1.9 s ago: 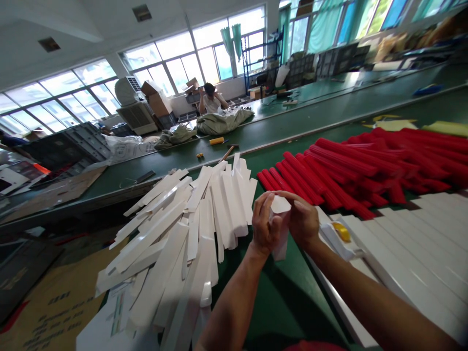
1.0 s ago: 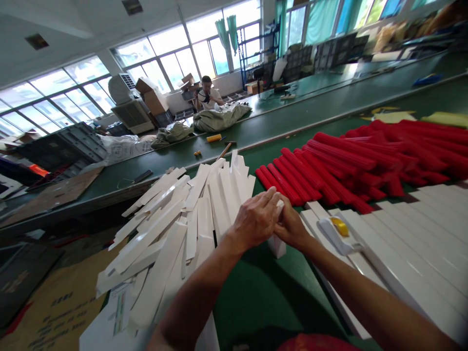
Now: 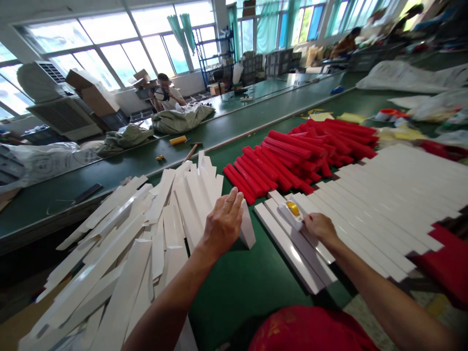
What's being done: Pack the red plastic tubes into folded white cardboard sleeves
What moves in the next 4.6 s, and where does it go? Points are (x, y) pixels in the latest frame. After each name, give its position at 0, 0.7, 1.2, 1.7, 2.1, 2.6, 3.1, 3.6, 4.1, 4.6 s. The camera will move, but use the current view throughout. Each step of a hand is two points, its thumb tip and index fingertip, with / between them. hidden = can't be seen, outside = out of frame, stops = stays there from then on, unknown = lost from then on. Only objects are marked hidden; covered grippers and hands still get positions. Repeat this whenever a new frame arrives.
white cardboard sleeve: (246, 224) (246, 226) (243, 225) (243, 225) (244, 225) (235, 229) (245, 227) (244, 220) (242, 224) (242, 220)
left hand: (241, 210)/(245, 194) (238, 212)/(243, 195) (234, 210)/(237, 195) (236, 210)/(239, 194) (235, 209)/(237, 194) (229, 209)/(231, 193) (245, 215)/(243, 196) (246, 215)/(236, 194) (243, 221)/(246, 200) (243, 226)/(233, 198)
right hand: (305, 217)/(305, 224) (333, 223)/(334, 216) (300, 214)/(301, 219) (298, 215)/(305, 217) (306, 226)/(311, 230) (304, 228)/(308, 231) (269, 213)/(278, 223) (245, 209)/(257, 218) (245, 210)/(256, 220) (243, 231)/(246, 220)

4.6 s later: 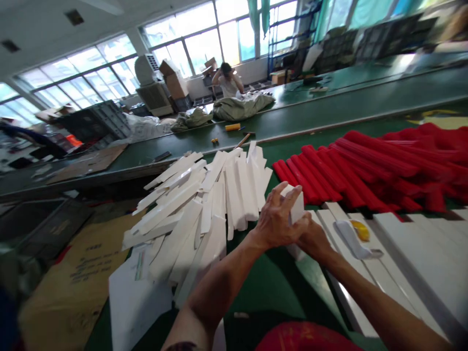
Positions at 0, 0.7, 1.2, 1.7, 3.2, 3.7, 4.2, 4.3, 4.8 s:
white cardboard sleeve: (294, 216) (320, 269) (347, 273) stops
white cardboard sleeve: (209, 255) (196, 274) (239, 245) (289, 212) (287, 216) (306, 222) (312, 228) (308, 227) (304, 217)
bundle of red plastic tubes: hidden hidden hidden hidden hidden hidden (313, 204) (305, 203) (301, 211)
left hand: (302, 221)/(298, 190) (197, 238)/(201, 230) unknown
right hand: (288, 228)/(294, 219) (309, 245)/(317, 242) (278, 280)/(274, 215) (278, 233)/(278, 229) unknown

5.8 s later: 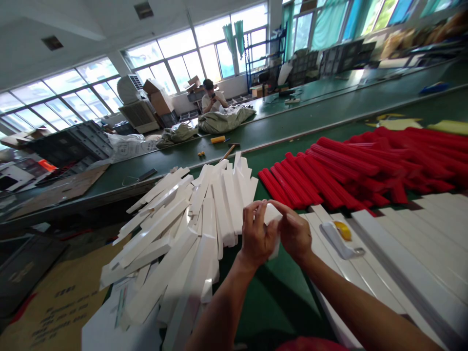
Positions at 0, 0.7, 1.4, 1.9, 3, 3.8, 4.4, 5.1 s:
white cardboard sleeve: (273, 228) (275, 236) (278, 234) (282, 237) (264, 237) (265, 226) (264, 229) (294, 261)
white cardboard sleeve: hidden hidden hidden hidden hidden hidden (180, 275) (179, 297)
left hand: (274, 224)/(268, 201) (277, 223)/(279, 204) (268, 222)/(274, 204) (274, 227)/(281, 209) (262, 220)/(269, 205) (269, 222)/(261, 193) (264, 231)/(267, 205) (218, 259)/(196, 239)
right hand: (286, 215)/(273, 203) (264, 231)/(267, 204) (347, 229)/(344, 222) (350, 239)/(353, 243) (348, 261)/(361, 267) (267, 215)/(272, 215) (268, 215)/(276, 221) (278, 239)/(287, 230)

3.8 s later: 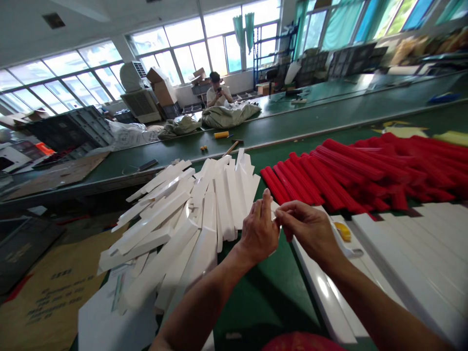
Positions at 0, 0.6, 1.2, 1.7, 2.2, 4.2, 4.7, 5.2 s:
white cardboard sleeve: (274, 220) (271, 225) (293, 259) (297, 272) stops
white cardboard sleeve: hidden (184, 264) (180, 285) (214, 255) (263, 236) (254, 223) (270, 229) (269, 233)
left hand: (274, 218)/(269, 189) (269, 227)/(274, 201) (218, 251)/(197, 231) (224, 259)/(236, 241) (287, 274)/(292, 266) (273, 211)/(245, 185) (284, 216)/(259, 186) (285, 217)/(249, 190)
right hand: (275, 211)/(279, 211) (274, 212)/(280, 218) (278, 237)/(287, 228) (269, 221)/(269, 229) (248, 215)/(259, 209) unknown

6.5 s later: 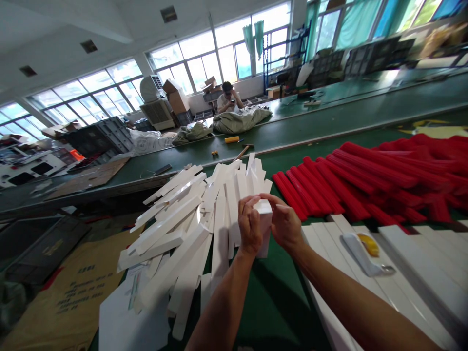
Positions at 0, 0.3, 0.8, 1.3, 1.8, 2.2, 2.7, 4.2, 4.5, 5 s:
white cardboard sleeve: (263, 227) (264, 230) (263, 236) (265, 239) (266, 242) (272, 245) (289, 245) (269, 246) (274, 242) (268, 232)
left hand: (254, 210)/(261, 200) (262, 214)/(262, 197) (260, 214)/(268, 203) (264, 219)/(272, 206) (262, 221)/(270, 207) (265, 222)/(275, 207) (268, 223)/(280, 209) (271, 218)/(270, 200) stops
right hand: (276, 207)/(262, 199) (256, 225)/(259, 199) (251, 227)/(250, 204) (253, 228)/(253, 217) (252, 228)/(250, 211) (256, 231)/(252, 211) (398, 259)/(390, 266) (375, 281)/(387, 282) (312, 234)/(315, 238) (272, 215)/(279, 217)

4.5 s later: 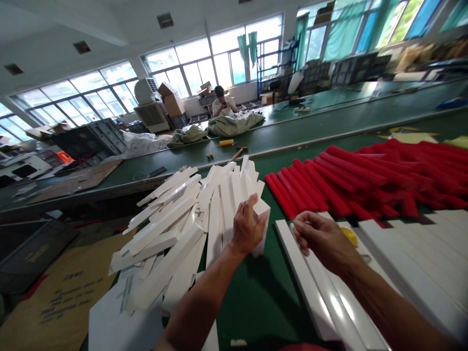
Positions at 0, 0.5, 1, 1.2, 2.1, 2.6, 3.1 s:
white cardboard sleeve: (260, 227) (253, 218) (246, 220) (248, 221) (285, 269) (281, 261) (281, 261)
white cardboard sleeve: hidden (182, 260) (182, 260) (182, 260) (182, 258) (241, 234) (265, 226)
left hand: (265, 213)/(258, 195) (262, 213)/(258, 195) (261, 218)/(263, 201) (256, 221)/(262, 202) (191, 246)/(184, 231) (247, 251)/(259, 242) (255, 251)/(259, 241)
right hand: (296, 224)/(300, 229) (262, 208)/(268, 211) (260, 210)/(267, 215) (259, 209)/(265, 214) (275, 242)/(282, 233) (269, 206)/(257, 222) (259, 216)/(261, 212)

